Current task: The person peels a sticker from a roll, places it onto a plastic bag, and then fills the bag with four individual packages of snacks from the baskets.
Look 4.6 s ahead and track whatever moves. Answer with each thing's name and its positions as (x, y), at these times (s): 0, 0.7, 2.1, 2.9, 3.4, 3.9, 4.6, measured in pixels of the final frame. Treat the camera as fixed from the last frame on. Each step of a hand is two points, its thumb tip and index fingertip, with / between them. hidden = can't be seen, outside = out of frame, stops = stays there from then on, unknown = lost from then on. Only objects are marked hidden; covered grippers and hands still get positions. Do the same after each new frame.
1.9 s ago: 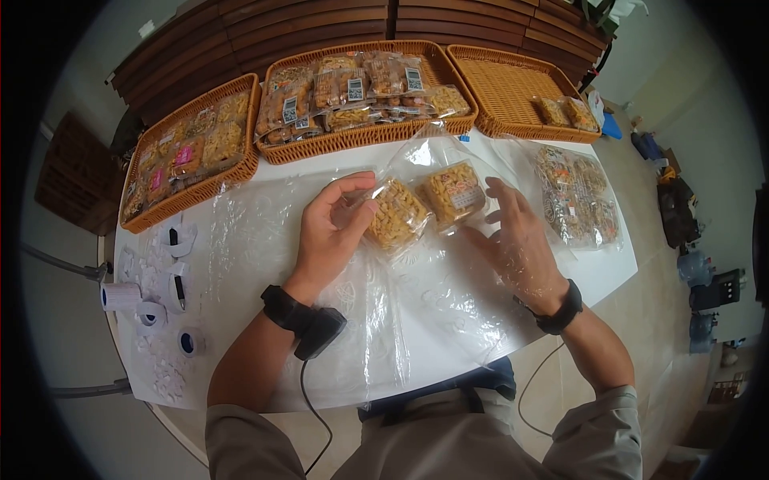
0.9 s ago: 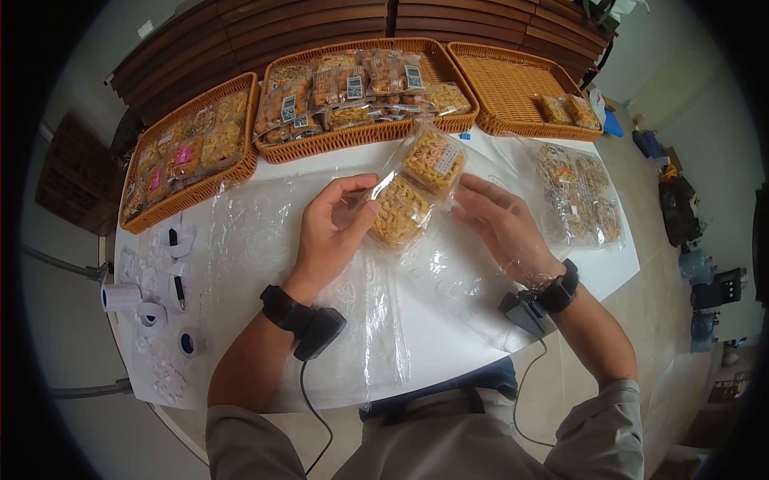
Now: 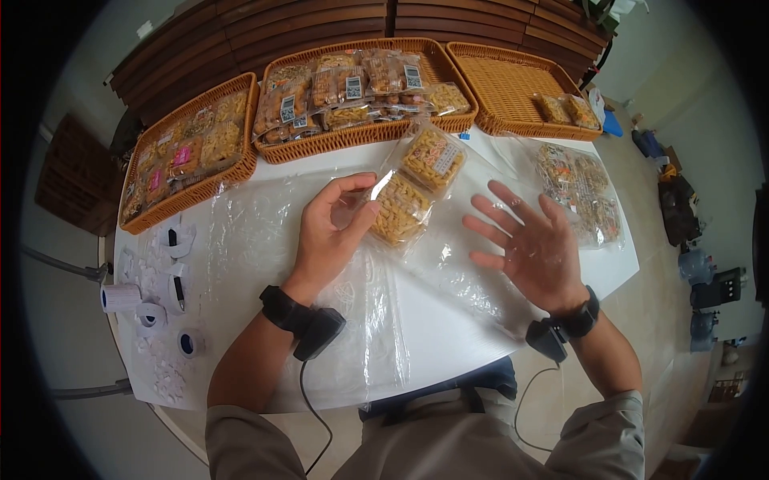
clear plastic bag: (469, 234) (467, 254) (472, 264) (464, 265) stops
yellow snack package: (399, 210) (406, 220) stops
yellow snack package with white label: (434, 160) (456, 177) (464, 189) stops
left hand: (374, 207)/(373, 182) (375, 212)/(378, 190) (382, 218)/(384, 188) stops
right hand: (547, 190)/(488, 190) (551, 306)/(541, 316) (482, 229)/(451, 149) (489, 262)/(460, 184) (511, 294)/(496, 253) (541, 291)/(511, 267) (568, 276)/(580, 268)

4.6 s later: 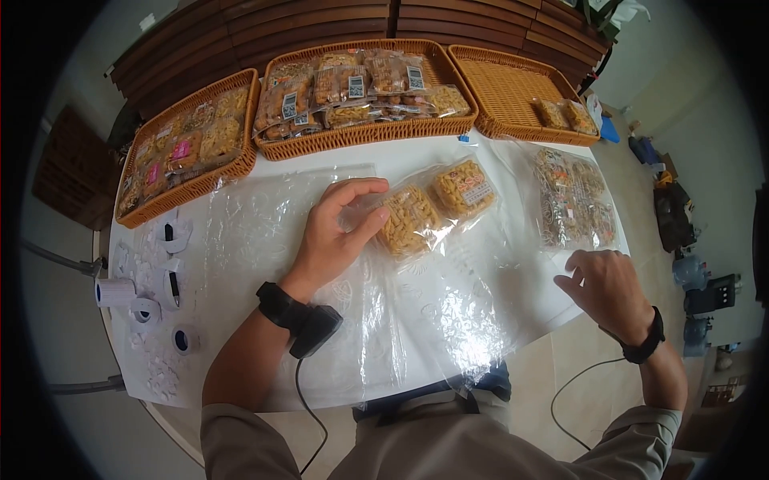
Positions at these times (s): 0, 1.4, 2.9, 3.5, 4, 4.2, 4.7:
clear plastic bag: (459, 269) (465, 267) (458, 278) (455, 277) (457, 286) stops
yellow snack package: (408, 222) (410, 222) (419, 224) (419, 225) stops
yellow snack package with white label: (464, 188) (464, 188) (481, 204) (480, 206) (488, 216) stops
left hand: (382, 213)/(384, 189) (386, 218)/(385, 188) (392, 229)/(388, 189) (392, 228)/(389, 191) (378, 221)/(387, 190) (372, 221)/(385, 189) (373, 214)/(381, 187)
right hand: (564, 279)/(576, 271) (539, 247)/(546, 248) (549, 247)/(545, 242) (523, 242)/(525, 241) (535, 234)/(542, 221) (515, 235)/(518, 204) (507, 235)/(504, 200)

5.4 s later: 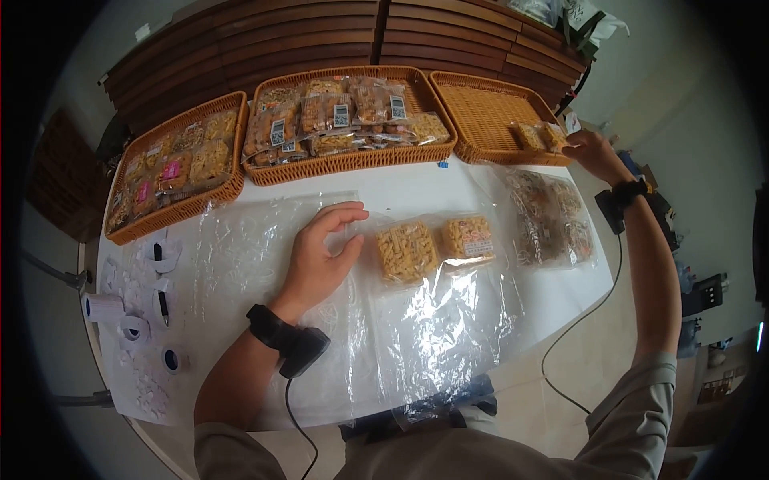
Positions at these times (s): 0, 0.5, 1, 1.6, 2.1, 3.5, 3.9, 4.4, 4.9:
pair of yellow snack packages: (540, 137) (537, 136) (533, 131) (515, 120) (495, 123) (493, 109) (558, 146) (561, 296) (525, 420)
right hand: (564, 149)/(567, 141) (547, 135)/(561, 136) (531, 131)/(536, 132) (521, 137)/(519, 137) (496, 132)/(502, 113) (493, 121)/(499, 105) (588, 134)/(542, 128) (595, 283)/(545, 255) (538, 441)/(505, 403)

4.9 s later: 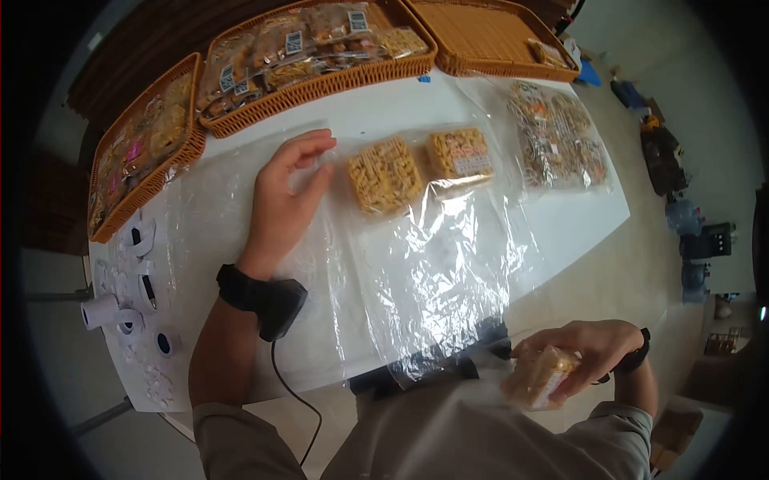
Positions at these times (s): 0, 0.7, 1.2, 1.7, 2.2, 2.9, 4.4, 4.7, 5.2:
pair of yellow snack packages: (540, 378) (503, 383) (498, 373) (499, 351) (494, 339) (491, 324) (479, 338) (485, 349) (487, 371)
right hand: (555, 401)/(517, 354) (511, 399)/(466, 338) (511, 398)/(471, 309) (512, 374)/(483, 293) (503, 367)/(484, 287) (498, 331)/(489, 267) (499, 349)/(480, 258) (518, 356)/(480, 272) (515, 395)/(464, 313)

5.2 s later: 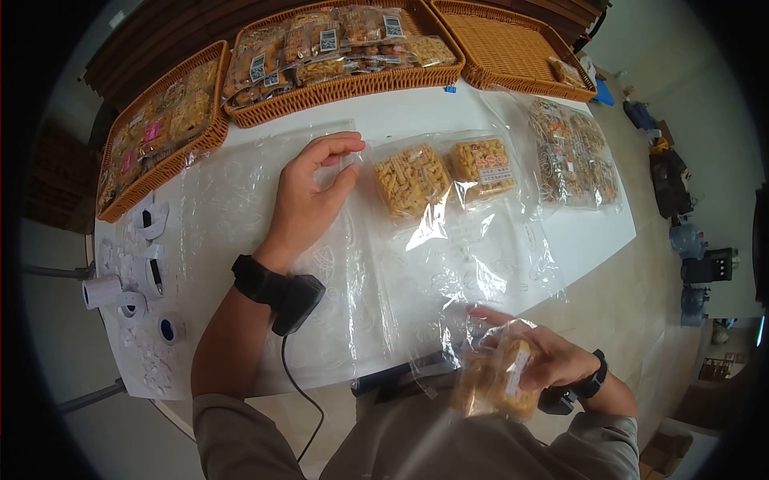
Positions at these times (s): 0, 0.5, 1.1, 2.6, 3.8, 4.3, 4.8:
pair of yellow snack packages: (496, 376) (491, 366) (490, 322) (447, 274) (425, 263) stops
right hand: (523, 400)/(477, 319) (510, 398)/(481, 317) (487, 330)/(493, 254) (448, 317)/(473, 225) (424, 316)/(451, 230) (420, 308)/(448, 230) (432, 304)/(446, 235)

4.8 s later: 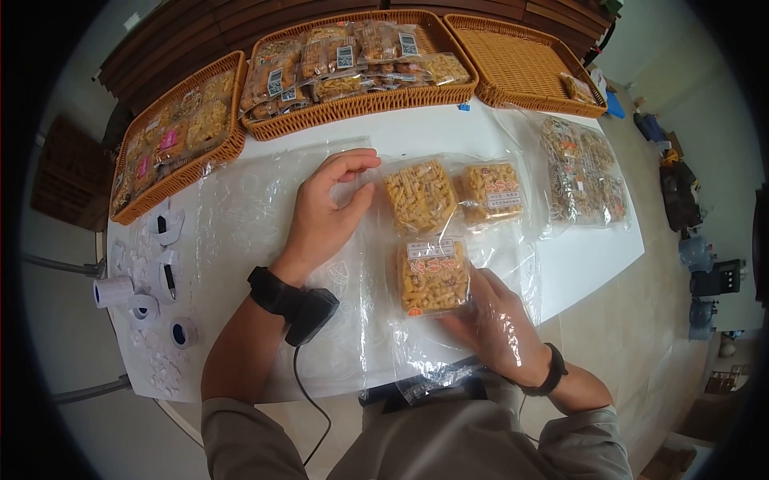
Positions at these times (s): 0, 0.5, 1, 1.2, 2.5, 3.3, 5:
yellow snack package: (446, 68) (446, 68) (446, 68) (446, 68) (446, 68) (450, 63) (587, 90)
right hand: (442, 320)/(458, 253) (433, 327)/(448, 262) (441, 320)/(461, 250) (447, 324)/(451, 264) (487, 75)/(473, 44) (463, 83)/(447, 48) (595, 81)/(596, 86)

